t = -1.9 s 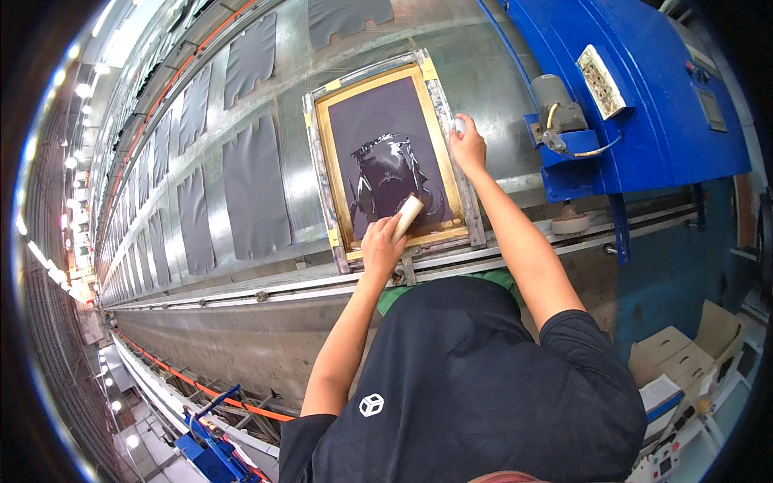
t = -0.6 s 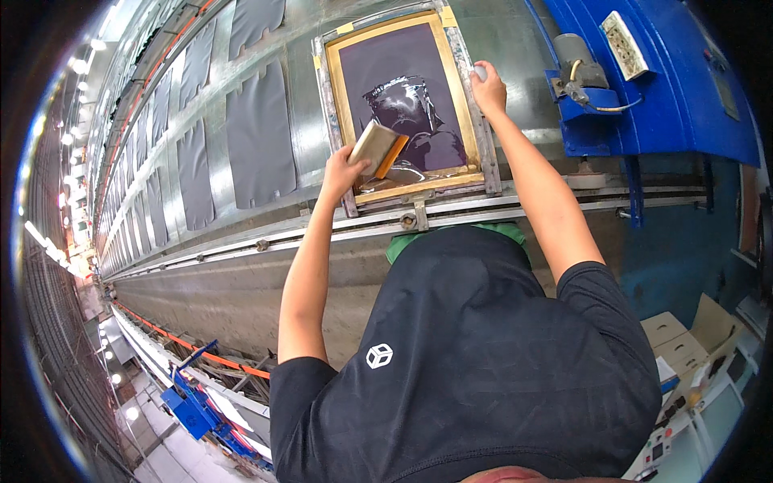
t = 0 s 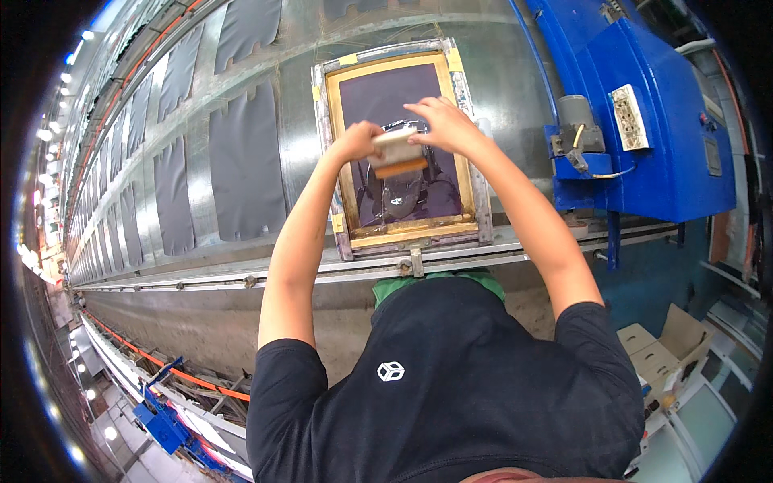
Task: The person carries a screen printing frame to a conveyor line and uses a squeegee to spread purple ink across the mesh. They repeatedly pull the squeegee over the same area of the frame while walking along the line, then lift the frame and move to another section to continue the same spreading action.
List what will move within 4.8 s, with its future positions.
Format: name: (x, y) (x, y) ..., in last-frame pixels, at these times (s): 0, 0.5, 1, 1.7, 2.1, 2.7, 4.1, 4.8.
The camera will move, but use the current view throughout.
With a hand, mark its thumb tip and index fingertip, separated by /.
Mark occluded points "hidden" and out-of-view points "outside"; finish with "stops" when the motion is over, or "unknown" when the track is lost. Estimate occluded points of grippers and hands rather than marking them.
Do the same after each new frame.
screen printing frame: (400, 147) (400, 147) (400, 147) (400, 147) (401, 149) (296, 162) (264, 175) (264, 175)
wooden squeegee: (397, 152) (412, 203) (412, 195) (413, 204) (418, 206) (308, 217) (273, 217) (276, 229)
left hand: (380, 160)/(386, 145) (387, 213)/(401, 194) (386, 206)/(397, 190) (389, 214)/(400, 198) (400, 220)/(409, 201) (298, 231)/(299, 214) (261, 225)/(265, 211) (262, 236)/(267, 223)
right hand: (417, 134)/(413, 106) (436, 211)/(427, 192) (435, 207)/(427, 188) (434, 216)/(428, 196) (485, 116)/(483, 110) (374, 118)/(376, 112) (291, 226)/(280, 210) (291, 234)/(285, 216)

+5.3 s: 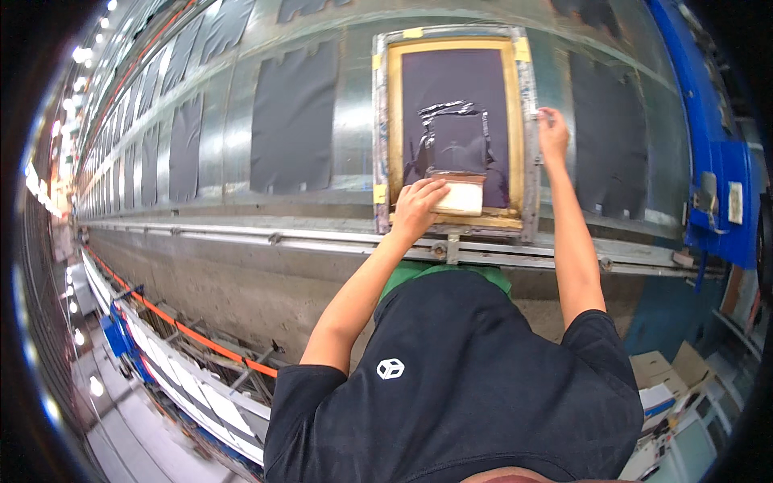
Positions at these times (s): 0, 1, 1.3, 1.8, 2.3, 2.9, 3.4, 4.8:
screen printing frame: (454, 127) (308, 137) (299, 135) (299, 135) (299, 135) (293, 136) (205, 154) (206, 158)
wooden squeegee: (457, 194) (309, 207) (306, 145) (309, 167) (311, 188) (301, 191) (212, 195) (202, 177)
left hand: (430, 205)/(445, 188) (294, 212)/(301, 199) (292, 152)/(299, 143) (292, 170)/(300, 160) (296, 191)/(303, 181) (288, 202)/(291, 186) (208, 205)/(208, 193) (197, 182)/(199, 173)
right hand: (538, 112)/(539, 109) (384, 121)/(390, 117) (321, 153)/(320, 124) (327, 175)/(319, 157) (327, 199)/(326, 180) (372, 96)/(378, 96) (241, 130)/(245, 127) (210, 183)/(205, 171)

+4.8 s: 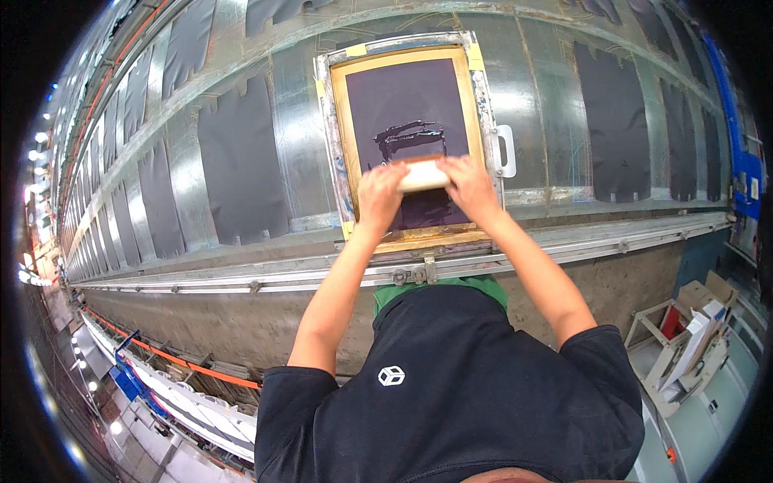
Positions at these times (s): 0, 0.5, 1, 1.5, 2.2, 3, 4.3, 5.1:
screen printing frame: (408, 142) (408, 142) (406, 142) (265, 172) (254, 178) (254, 178) (180, 206) (177, 208)
wooden squeegee: (422, 174) (423, 204) (424, 213) (285, 233) (254, 194) (267, 206) (196, 247) (178, 215)
left hand: (394, 183)/(406, 167) (397, 213)/(411, 198) (400, 229)/(412, 209) (272, 249)/(273, 232) (246, 205)/(249, 194) (252, 212)/(257, 202) (192, 259)/(188, 247) (175, 223)/(176, 214)
right hand: (448, 185)/(440, 164) (450, 211)/(446, 189) (502, 103)/(502, 101) (330, 139)/(334, 135) (272, 187)/(273, 163) (287, 213)/(275, 199) (205, 182)/(210, 178) (186, 225)/(179, 210)

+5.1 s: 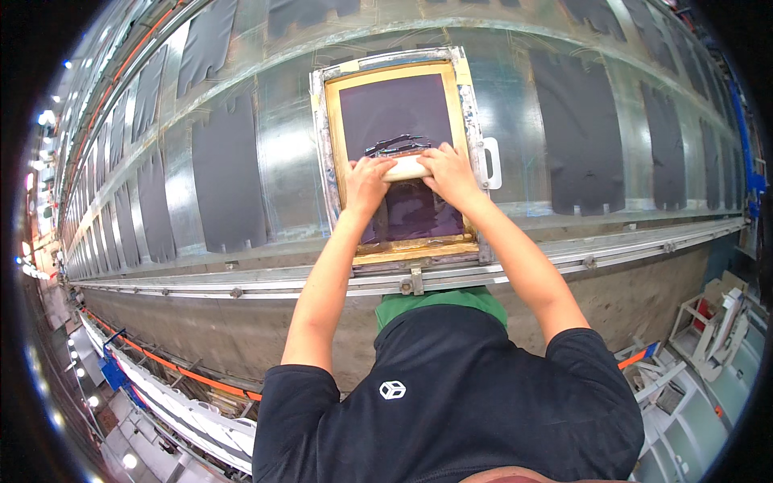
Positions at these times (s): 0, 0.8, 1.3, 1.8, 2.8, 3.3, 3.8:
screen printing frame: (401, 158) (401, 158) (404, 156) (271, 181) (244, 193) stops
wooden squeegee: (406, 167) (414, 211) (414, 220) (293, 241) (250, 198) (249, 198) (259, 217)
left hand: (382, 181)/(394, 166) (389, 220)/(402, 206) (391, 235)/(403, 216) (281, 259)/(284, 240) (242, 209)/(243, 198) (239, 209)/(242, 198) (245, 225)/(248, 213)
right hand: (426, 184)/(420, 159) (434, 225)/(428, 207) (489, 124)/(489, 120) (341, 148)/(346, 146) (264, 211)/(259, 192) (265, 210)/(257, 196) (293, 200)/(299, 185)

